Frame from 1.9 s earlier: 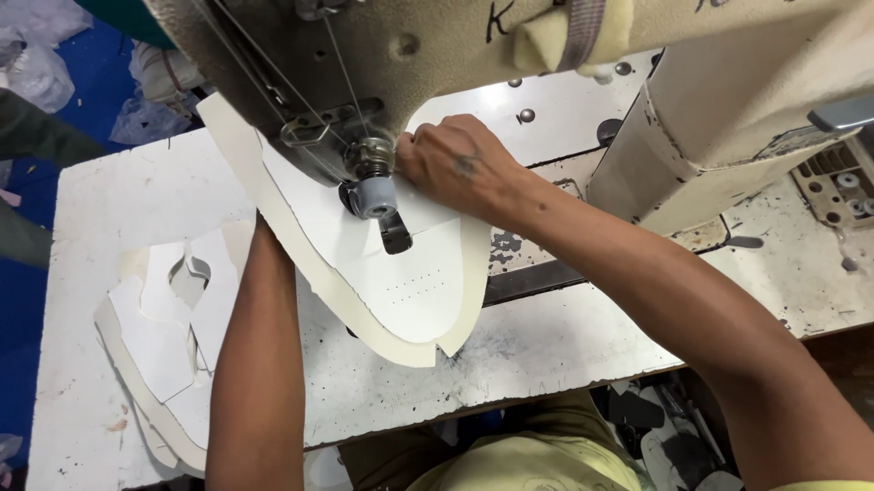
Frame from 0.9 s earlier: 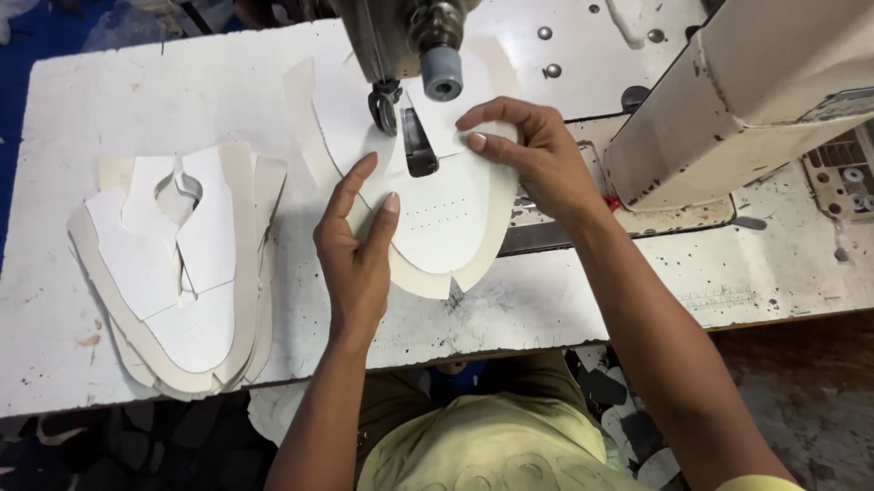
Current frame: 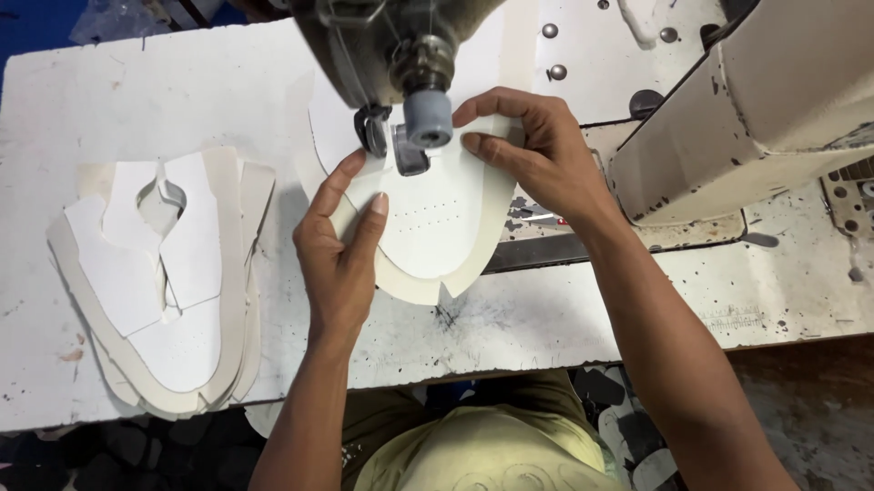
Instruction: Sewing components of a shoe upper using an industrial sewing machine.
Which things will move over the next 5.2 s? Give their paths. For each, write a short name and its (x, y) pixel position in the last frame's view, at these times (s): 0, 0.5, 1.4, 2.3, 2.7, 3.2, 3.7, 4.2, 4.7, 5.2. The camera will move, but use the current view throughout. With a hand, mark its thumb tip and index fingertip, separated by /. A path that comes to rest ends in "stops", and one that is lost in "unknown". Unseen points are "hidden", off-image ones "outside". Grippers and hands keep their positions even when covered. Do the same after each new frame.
white shoe upper with cream border: (417, 170) (419, 170) (436, 184) (429, 199) (431, 221) (375, 201) (393, 181) (375, 170) (358, 149) (344, 145)
left hand: (384, 200)/(362, 156) (377, 175)/(365, 133) (407, 242)/(352, 192) (385, 170)/(368, 119) (366, 156)/(351, 89) (352, 245)/(313, 165) (352, 204)/(305, 117) (347, 176)/(293, 86) (346, 156)/(295, 61) (282, 155)/(233, 113)
right hand: (469, 143)/(455, 129) (474, 145)/(461, 135) (449, 233)/(451, 182) (475, 125)/(486, 88) (487, 197)/(486, 155) (545, 103)/(534, 74) (866, 172)/(868, 173) (872, 195)/(869, 188) (527, 172)/(550, 122) (524, 172)/(525, 139)

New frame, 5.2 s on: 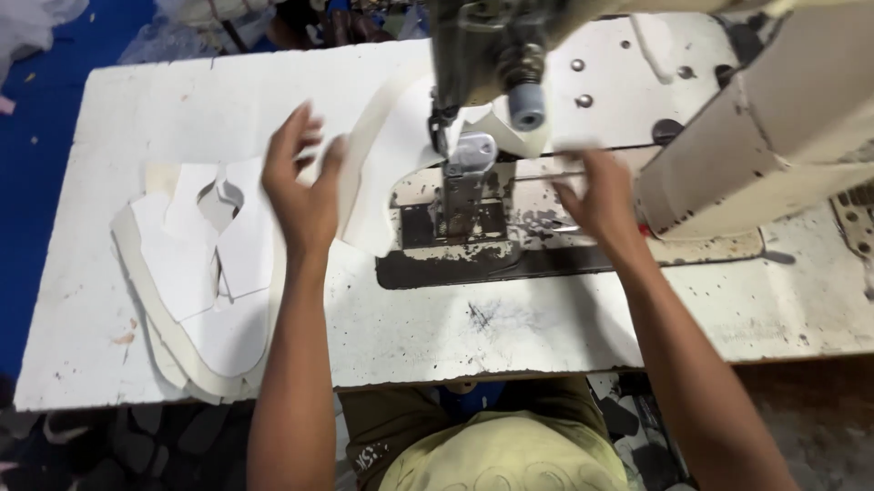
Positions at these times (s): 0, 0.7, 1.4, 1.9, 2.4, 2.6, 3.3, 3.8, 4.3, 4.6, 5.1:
red thread snips: (574, 229) (574, 229) (574, 229) (574, 229) (574, 229) (574, 229) (594, 234) (639, 171) (629, 152) (621, 139) (637, 300)
white shoe upper with cream border: (403, 143) (403, 143) (403, 143) (403, 143) (403, 143) (403, 143) (403, 143) (591, 88) (579, 62) hidden hidden
white shoe upper with cream border: (208, 273) (230, 274) (273, 331) (475, 268) (471, 220) (471, 205) (496, 178) (496, 178) (496, 178) (496, 178) (494, 211)
left hand: (346, 153)/(310, 113) (216, 270)/(161, 299) (230, 370)/(209, 333) (426, 272)/(400, 223) (420, 206)/(392, 159) (424, 194)/(393, 148) (394, 108)/(383, 44) outside outside outside (471, 252)/(447, 200)
right hand: (554, 187)/(558, 158) (570, 330)/(565, 311) (387, 354)/(376, 334) (549, 250)/(566, 219) (536, 177)/(555, 138) (536, 165)/(552, 130) (602, 255)/(612, 229) (638, 175)/(629, 180) (518, 86)/(533, 93) (598, 167)/(616, 165) (561, 200)/(552, 172)

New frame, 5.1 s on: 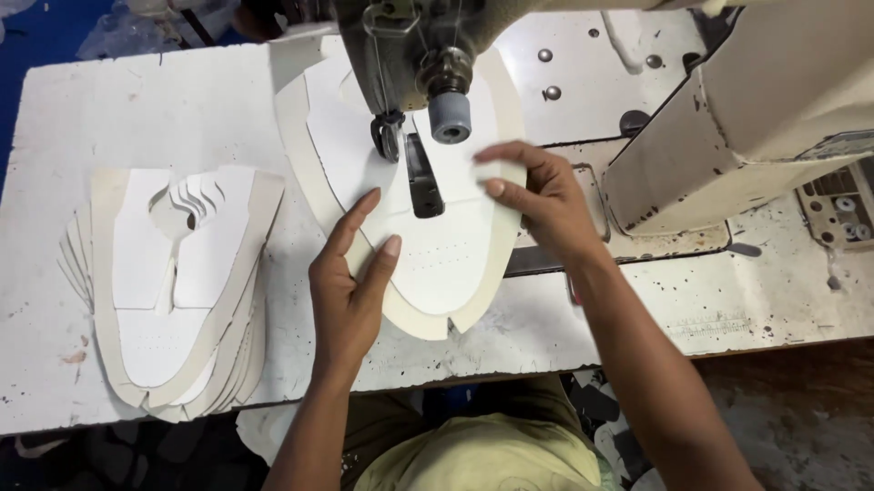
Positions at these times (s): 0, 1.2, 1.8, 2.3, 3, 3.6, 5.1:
white shoe upper with cream border: (423, 198) (429, 169) (438, 187) (430, 191) (404, 197) (401, 199) (365, 152)
left hand: (399, 242)/(371, 190) (371, 154)/(372, 123) (341, 186)/(247, 151) (408, 198)/(366, 163) (378, 166)/(370, 122) (358, 225)/(316, 150) (323, 142)/(285, 91)
right hand: (491, 184)/(483, 155) (470, 168)/(464, 155) (432, 250)/(432, 201) (463, 286)/(453, 238) (443, 200)/(443, 181) (462, 214)/(470, 166) unknown

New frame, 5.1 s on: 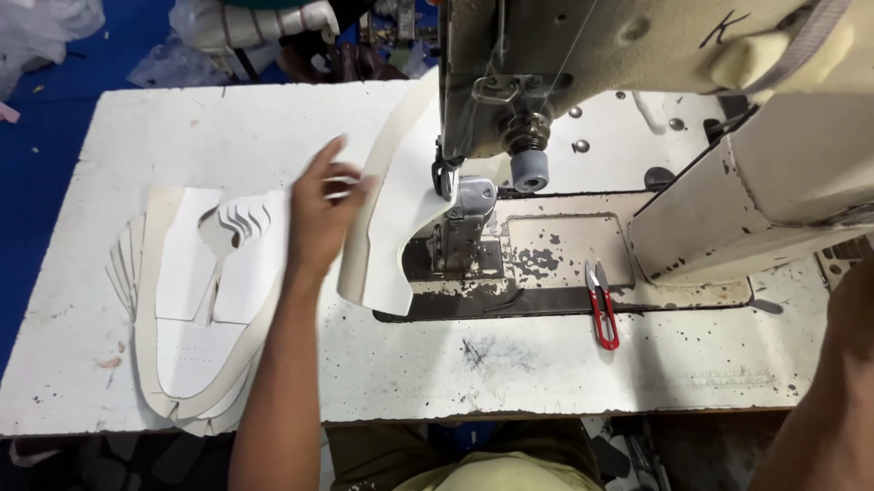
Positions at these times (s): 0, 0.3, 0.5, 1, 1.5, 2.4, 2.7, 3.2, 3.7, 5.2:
red thread snips: (602, 306) (602, 306) (602, 306) (602, 306) (602, 306) (602, 306) (602, 306) (603, 295) (520, 178) (626, 305)
white shoe upper with cream border: (403, 198) (403, 198) (403, 198) (403, 198) (403, 198) (403, 198) (403, 198) (465, 158) (506, 133) hidden
white shoe upper with cream border: (208, 300) (218, 302) (221, 310) (190, 306) outside (467, 260) (468, 244) (472, 245) (472, 245) (469, 263)
left hand: (366, 190)/(335, 140) (207, 296)/(128, 302) (211, 318)/(144, 333) (172, 321)/(91, 316) outside (422, 255)/(390, 208) (420, 238)/(392, 188) (402, 218)/(338, 166) (420, 78)/(413, 71) (441, 294)/(421, 252)

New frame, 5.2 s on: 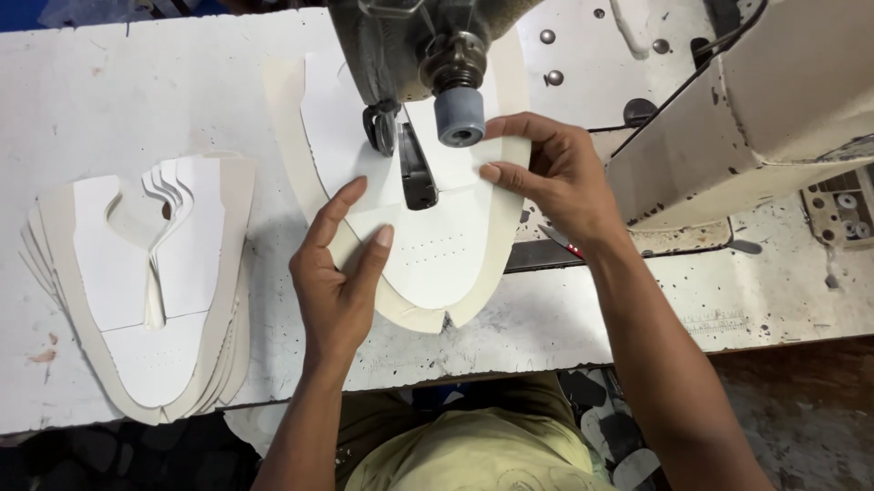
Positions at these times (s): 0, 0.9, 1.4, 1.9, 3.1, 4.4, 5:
white shoe upper with cream border: (414, 191) (417, 159) (441, 160) (445, 172) (360, 177) (308, 183) (308, 183)
white shoe upper with cream border: (148, 286) (148, 286) (148, 286) (148, 286) (148, 286) (165, 285) (70, 308)
left hand: (389, 230)/(364, 184) (367, 153)/(364, 117) (359, 222)/(263, 182) (417, 187)/(377, 143) (346, 215)/(306, 145) (151, 267)/(84, 286) (68, 317)/outside
right hand: (486, 168)/(481, 137) (475, 161)/(474, 146) (452, 237)/(449, 201) (464, 299)/(459, 245) (601, 88)/(607, 69) unknown

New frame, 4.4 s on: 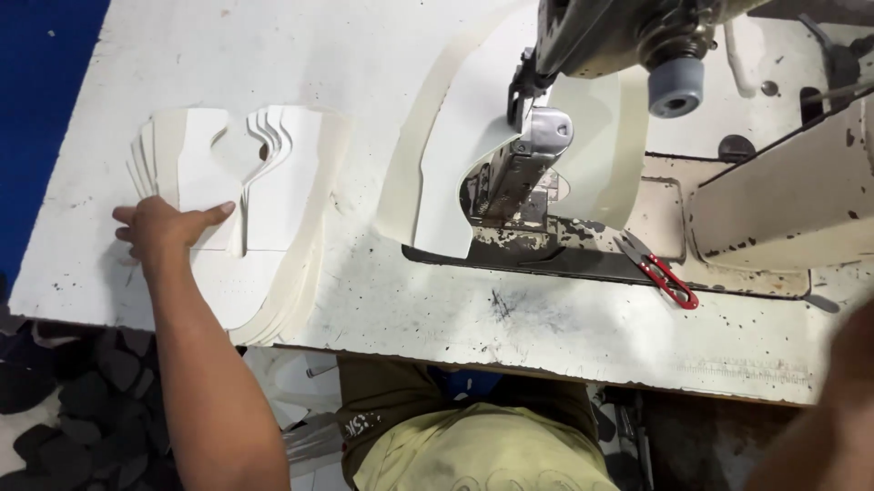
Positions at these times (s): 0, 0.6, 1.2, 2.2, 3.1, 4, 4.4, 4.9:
red thread snips: (658, 270) (658, 270) (658, 270) (658, 270) (678, 185) (631, 127) (655, 285) (668, 329)
white shoe upper with cream border: (471, 143) (471, 143) (471, 143) (471, 143) (599, 171) outside (453, 24) (453, 24)
white shoe upper with cream border: (239, 225) (194, 215) (428, 339) (504, 178) (496, 171) (496, 171) (496, 171) (518, 197)
left hand: (230, 206)/(168, 210) (187, 225)/(63, 173) (366, 403)/(368, 353) (461, 152)/(435, 99) (385, 102)/(397, 104) (375, 4)/outside (417, 274)/(354, 213) (505, 245)/(484, 188)

